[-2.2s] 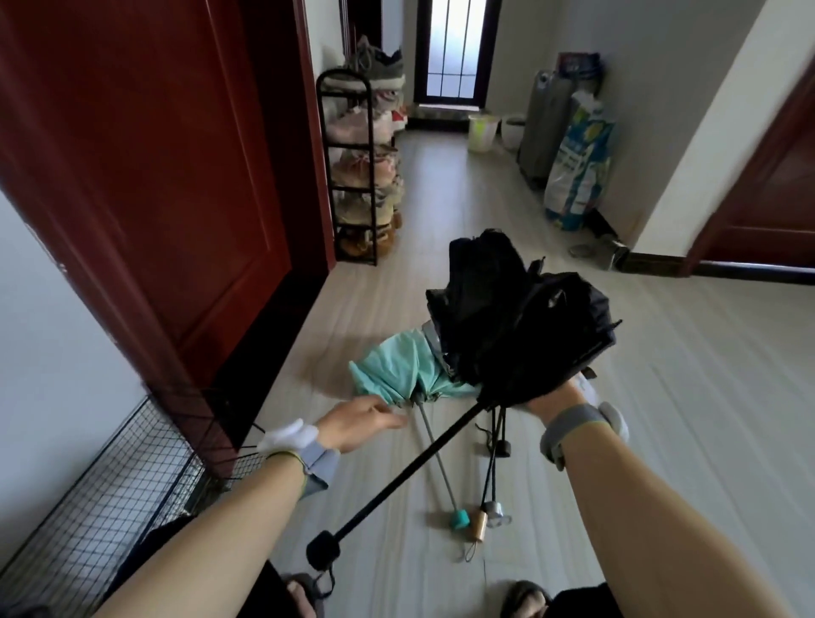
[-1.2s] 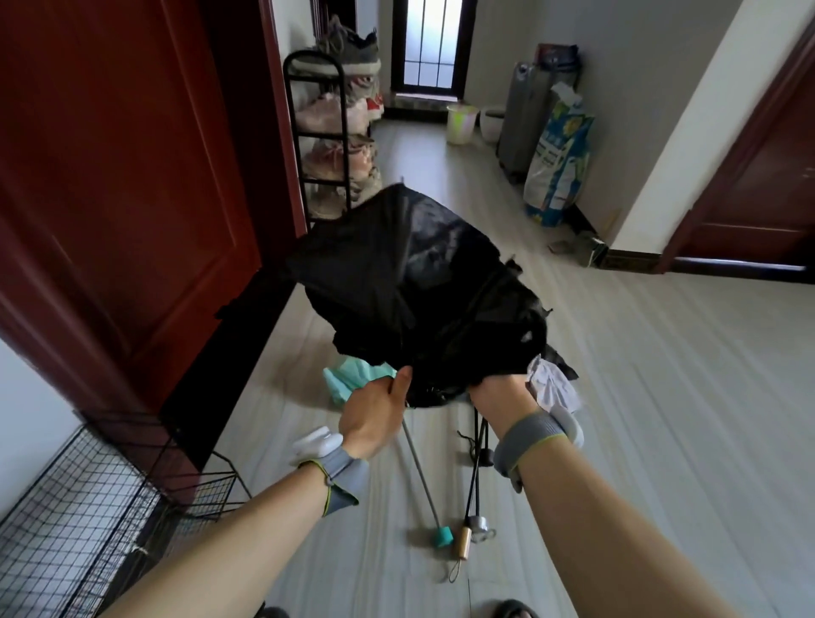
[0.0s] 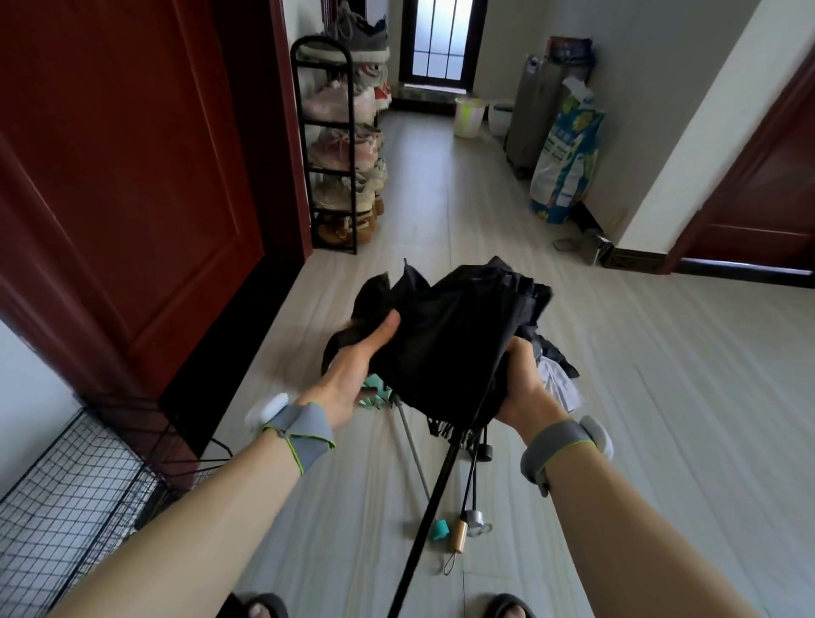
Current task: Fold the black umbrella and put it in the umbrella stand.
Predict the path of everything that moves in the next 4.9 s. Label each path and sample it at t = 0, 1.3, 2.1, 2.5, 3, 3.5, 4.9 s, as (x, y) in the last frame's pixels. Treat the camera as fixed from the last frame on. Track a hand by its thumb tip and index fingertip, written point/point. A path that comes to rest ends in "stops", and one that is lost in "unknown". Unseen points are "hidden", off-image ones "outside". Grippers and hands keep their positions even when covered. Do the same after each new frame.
black folding umbrella: (452, 344) (436, 349) (425, 359) (399, 349) (369, 345) (374, 349) (421, 338)
left hand: (405, 317)/(390, 317) (433, 373)/(437, 355) (417, 344)/(437, 361) (405, 328)/(410, 344) (359, 314)/(349, 334) (370, 353)/(358, 364) (400, 373)/(403, 391)
right hand: (486, 348)/(490, 357) (428, 326)/(419, 332) (442, 334)/(428, 350) (444, 324)/(430, 335) (440, 332)/(434, 348) (410, 344)/(420, 348) (406, 334)/(439, 359)

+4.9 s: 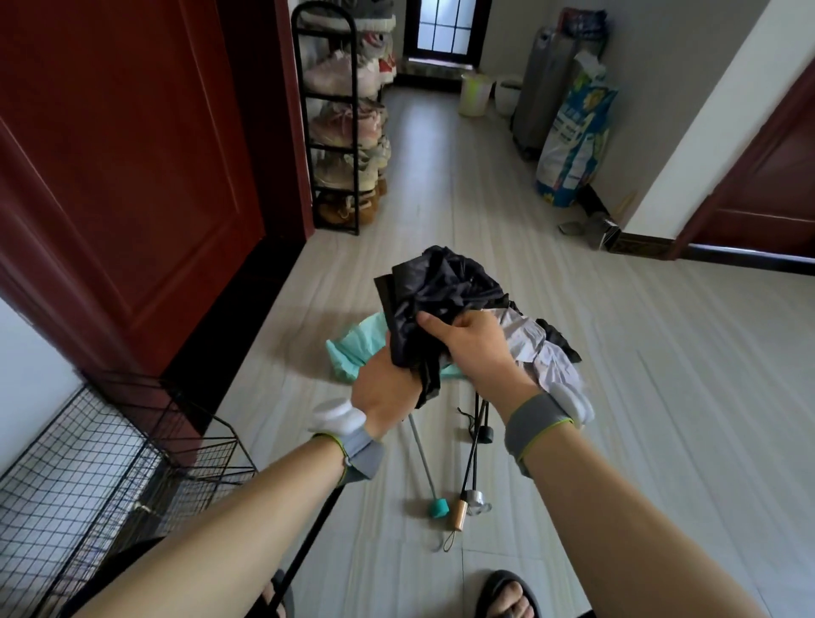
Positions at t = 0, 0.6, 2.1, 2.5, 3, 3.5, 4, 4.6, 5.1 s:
black folding umbrella: (427, 319) (428, 332) (468, 319) (468, 326) (482, 325) (491, 326) (484, 324) (458, 296) (443, 295)
left hand: (405, 353)/(407, 372) (403, 363)/(390, 334) (466, 393)/(460, 385) (428, 372)/(420, 351) (480, 400)/(472, 399) (456, 375)/(440, 335) (487, 324)/(490, 366) (458, 293)/(455, 317) (446, 290)/(444, 310)
right hand: (411, 314)/(445, 340) (414, 301)/(417, 335) (451, 310)/(453, 310) (440, 302)/(456, 326) (463, 296)/(467, 303) (480, 298)/(497, 301) (478, 290)/(479, 295) (497, 317)/(494, 328) (457, 346)/(475, 318)

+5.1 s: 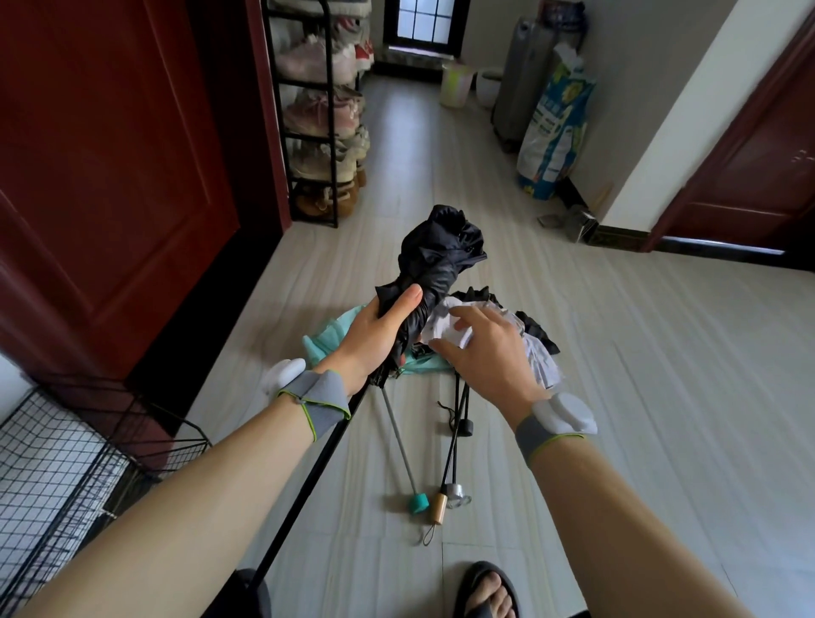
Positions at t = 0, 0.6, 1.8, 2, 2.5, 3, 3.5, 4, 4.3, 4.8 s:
black folding umbrella: (418, 291) (426, 291) (424, 297) (425, 290) (430, 314) (437, 312) (428, 326) (424, 332) (429, 315) (422, 304)
left hand: (419, 285)/(418, 306) (427, 286)/(429, 322) (420, 315)/(401, 294) (418, 312)/(401, 299) (426, 344)/(404, 329) (414, 353)/(396, 332) (439, 369)/(406, 323) (423, 374)/(411, 373) (408, 347)/(396, 336) (414, 340)/(389, 317)
right hand: (433, 342)/(450, 313) (455, 312)/(454, 319) (454, 305)/(448, 324) (439, 305)/(436, 323) (443, 328)/(441, 348) (431, 325)/(431, 352) (442, 327)/(450, 348) (436, 347)/(445, 369) (435, 332)/(440, 356) (432, 319)/(436, 343)

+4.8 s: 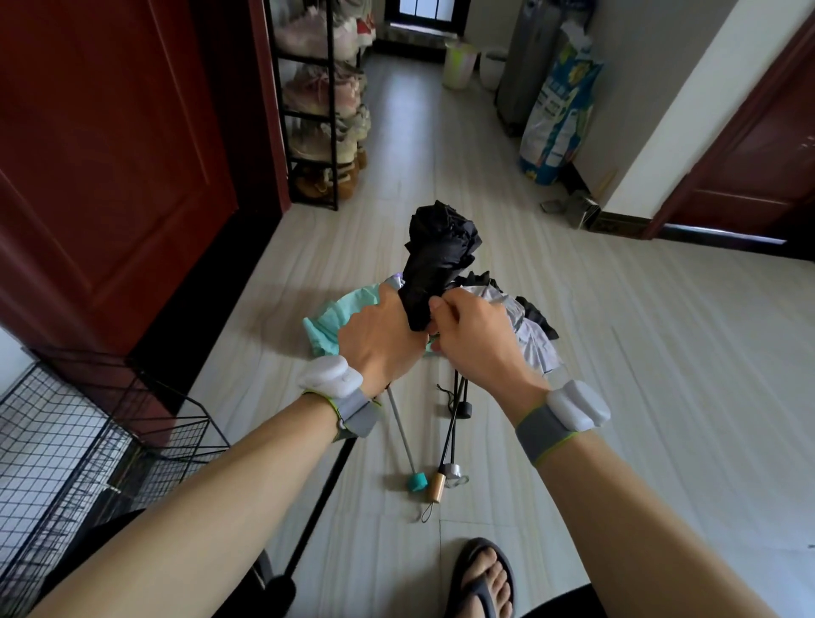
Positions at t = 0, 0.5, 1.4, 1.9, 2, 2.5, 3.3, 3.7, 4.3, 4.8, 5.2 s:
black folding umbrella: (425, 283) (421, 292) (425, 291) (442, 300) (439, 298) (405, 293) (390, 286) (397, 289) (427, 289) (395, 277) (413, 282)
left hand: (416, 319)/(392, 296) (449, 313)/(451, 312) (436, 294)/(440, 294) (454, 330)/(437, 324) (447, 326)/(416, 321) (419, 301)/(422, 319) (394, 283)/(392, 315) (405, 287)/(404, 323) (431, 294)/(425, 331) (396, 267)/(404, 308) (426, 283)/(428, 315)
right hand: (436, 297)/(438, 321) (450, 296)/(443, 309) (458, 297)/(447, 301) (473, 316)/(461, 304) (466, 320)/(455, 311) (461, 319)/(450, 313) (452, 308)/(447, 314) (456, 306)/(453, 314) (456, 317)/(459, 318) (434, 314)/(441, 306) (449, 295)/(449, 314)

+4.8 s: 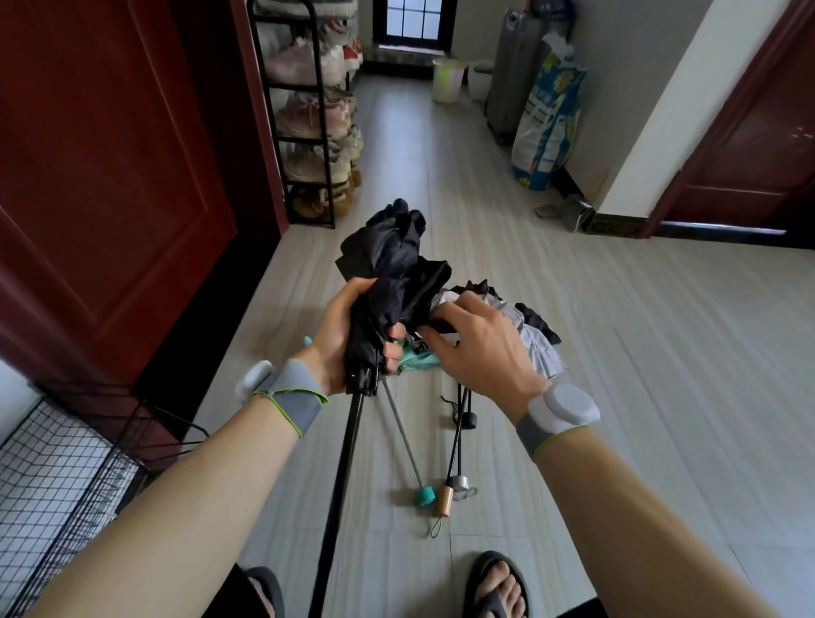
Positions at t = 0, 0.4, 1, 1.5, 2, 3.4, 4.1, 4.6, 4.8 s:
black folding umbrella: (385, 293) (403, 297) (426, 285) (430, 297) (462, 305) (471, 299) (481, 314) (454, 302) (435, 295)
left hand: (384, 284)/(395, 324) (415, 298)/(419, 329) (420, 320)/(392, 309) (439, 351)/(427, 335) (428, 360)/(418, 323) (461, 338)/(444, 306) (456, 361)/(439, 309) (448, 332)/(447, 286) (431, 322)/(421, 276)
right hand: (426, 327)/(433, 319) (440, 308)/(440, 327) (401, 296)/(417, 321) (430, 295)/(430, 315) (424, 296)/(436, 319) (464, 276)/(472, 307) (456, 290)/(461, 312) (443, 299)/(447, 314) (444, 316)/(445, 325)

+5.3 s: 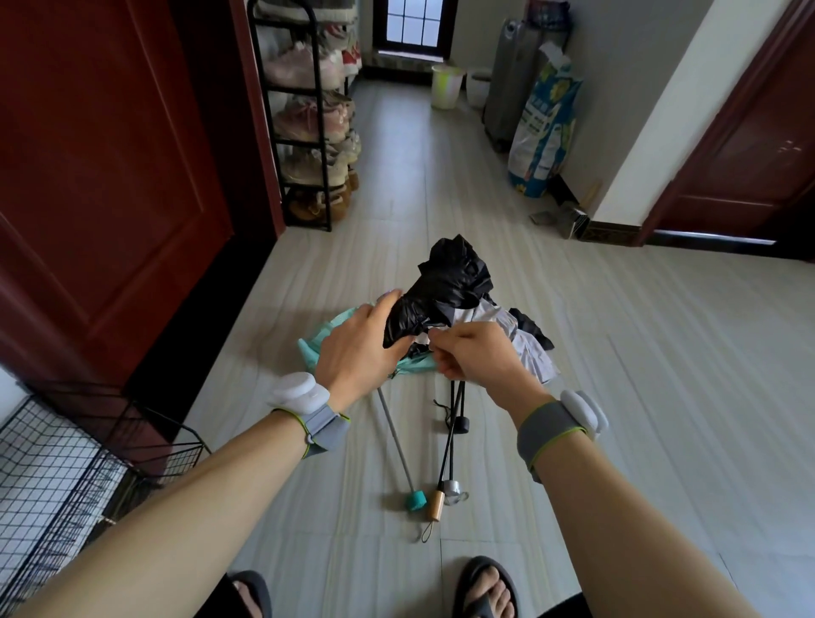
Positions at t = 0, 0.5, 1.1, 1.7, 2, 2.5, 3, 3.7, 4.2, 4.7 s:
black folding umbrella: (430, 303) (430, 304) (438, 295) (439, 293) (439, 294) (440, 288) (445, 291) (348, 297) (233, 331) (223, 326)
left hand: (413, 332)/(400, 285) (409, 341)/(382, 307) (385, 346)/(390, 309) (386, 365)/(392, 308) (387, 367)/(396, 312) (403, 347)/(406, 298) (415, 355)/(422, 317) (381, 295)/(362, 292) (235, 294)/(241, 313) (226, 300)/(229, 312)
right hand: (432, 333)/(434, 353) (427, 328)/(436, 351) (422, 311)/(424, 339) (436, 323)/(426, 351) (441, 333)/(424, 348) (433, 305)/(441, 328) (424, 298)/(436, 306) (419, 292)/(410, 303) (498, 350)/(495, 373) (486, 352)/(482, 367)

